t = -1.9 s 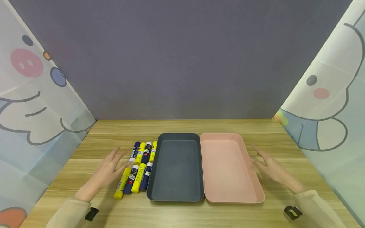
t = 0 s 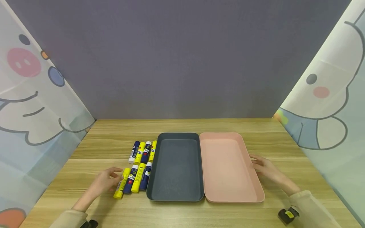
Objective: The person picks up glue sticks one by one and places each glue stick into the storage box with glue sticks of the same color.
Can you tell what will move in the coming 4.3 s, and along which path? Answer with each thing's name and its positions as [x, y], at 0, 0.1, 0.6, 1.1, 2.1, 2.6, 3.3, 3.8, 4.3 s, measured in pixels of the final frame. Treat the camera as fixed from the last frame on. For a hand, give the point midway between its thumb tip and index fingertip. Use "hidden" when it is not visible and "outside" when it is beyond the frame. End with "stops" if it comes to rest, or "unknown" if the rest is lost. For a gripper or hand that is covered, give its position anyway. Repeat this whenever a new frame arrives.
yellow glue stick: [122, 183] [122, 183] [122, 183] [122, 183] [125, 176] [136, 168] [158, 157] [174, 150] [192, 146]
left hand: [118, 177] [118, 178] [119, 181] [119, 181] [121, 173] [133, 165] [156, 153] [173, 147] [192, 142]

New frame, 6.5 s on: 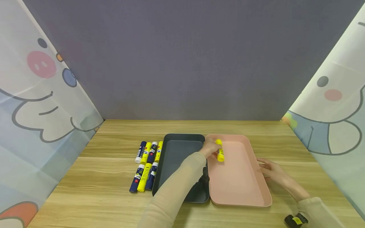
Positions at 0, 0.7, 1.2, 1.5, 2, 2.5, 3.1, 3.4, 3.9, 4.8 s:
yellow glue stick: [220, 151] [247, 156] stops
left hand: [219, 146] [218, 150] [221, 147] [220, 144] [212, 143] [201, 144] [186, 143] [176, 143] [159, 143] [140, 147]

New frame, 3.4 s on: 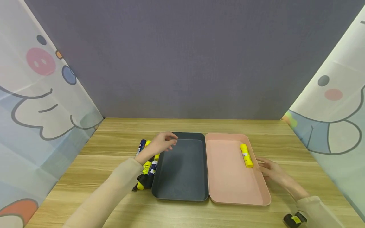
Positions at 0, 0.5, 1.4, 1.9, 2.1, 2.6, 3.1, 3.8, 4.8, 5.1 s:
left hand: [176, 141] [159, 142] [140, 145] [137, 147] [137, 148] [136, 149] [137, 150] [136, 150] [137, 143] [139, 141]

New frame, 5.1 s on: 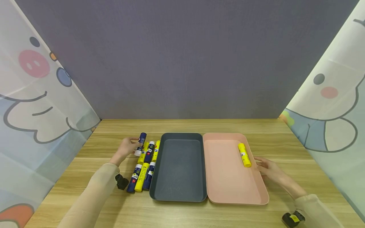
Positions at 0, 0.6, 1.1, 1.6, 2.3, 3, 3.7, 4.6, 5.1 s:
navy glue stick with white base: [140, 144] [147, 142] [155, 140] [166, 140] [179, 143] [188, 146] [192, 149] [194, 149] [199, 152]
left hand: [137, 143] [143, 140] [152, 138] [163, 139] [178, 142] [187, 146] [192, 149] stops

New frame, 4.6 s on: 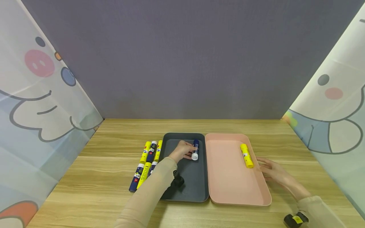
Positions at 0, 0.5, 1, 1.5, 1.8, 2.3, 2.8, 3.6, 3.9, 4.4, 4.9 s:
left hand: [195, 150] [194, 148] [195, 146] [192, 145] [189, 145] [181, 146] [165, 145] [143, 152] [139, 158] [134, 168] [135, 173]

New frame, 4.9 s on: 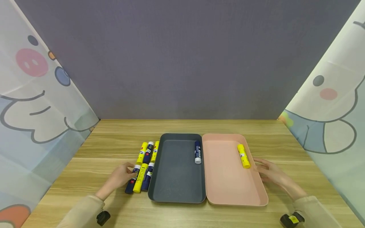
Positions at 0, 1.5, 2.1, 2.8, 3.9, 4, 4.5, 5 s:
navy glue stick with white base: [133, 179] [132, 178] [133, 176] [137, 169] [159, 156] [161, 155] [171, 150] [180, 148]
left hand: [131, 175] [130, 175] [130, 172] [135, 166] [157, 151] [159, 151] [170, 146] [180, 144]

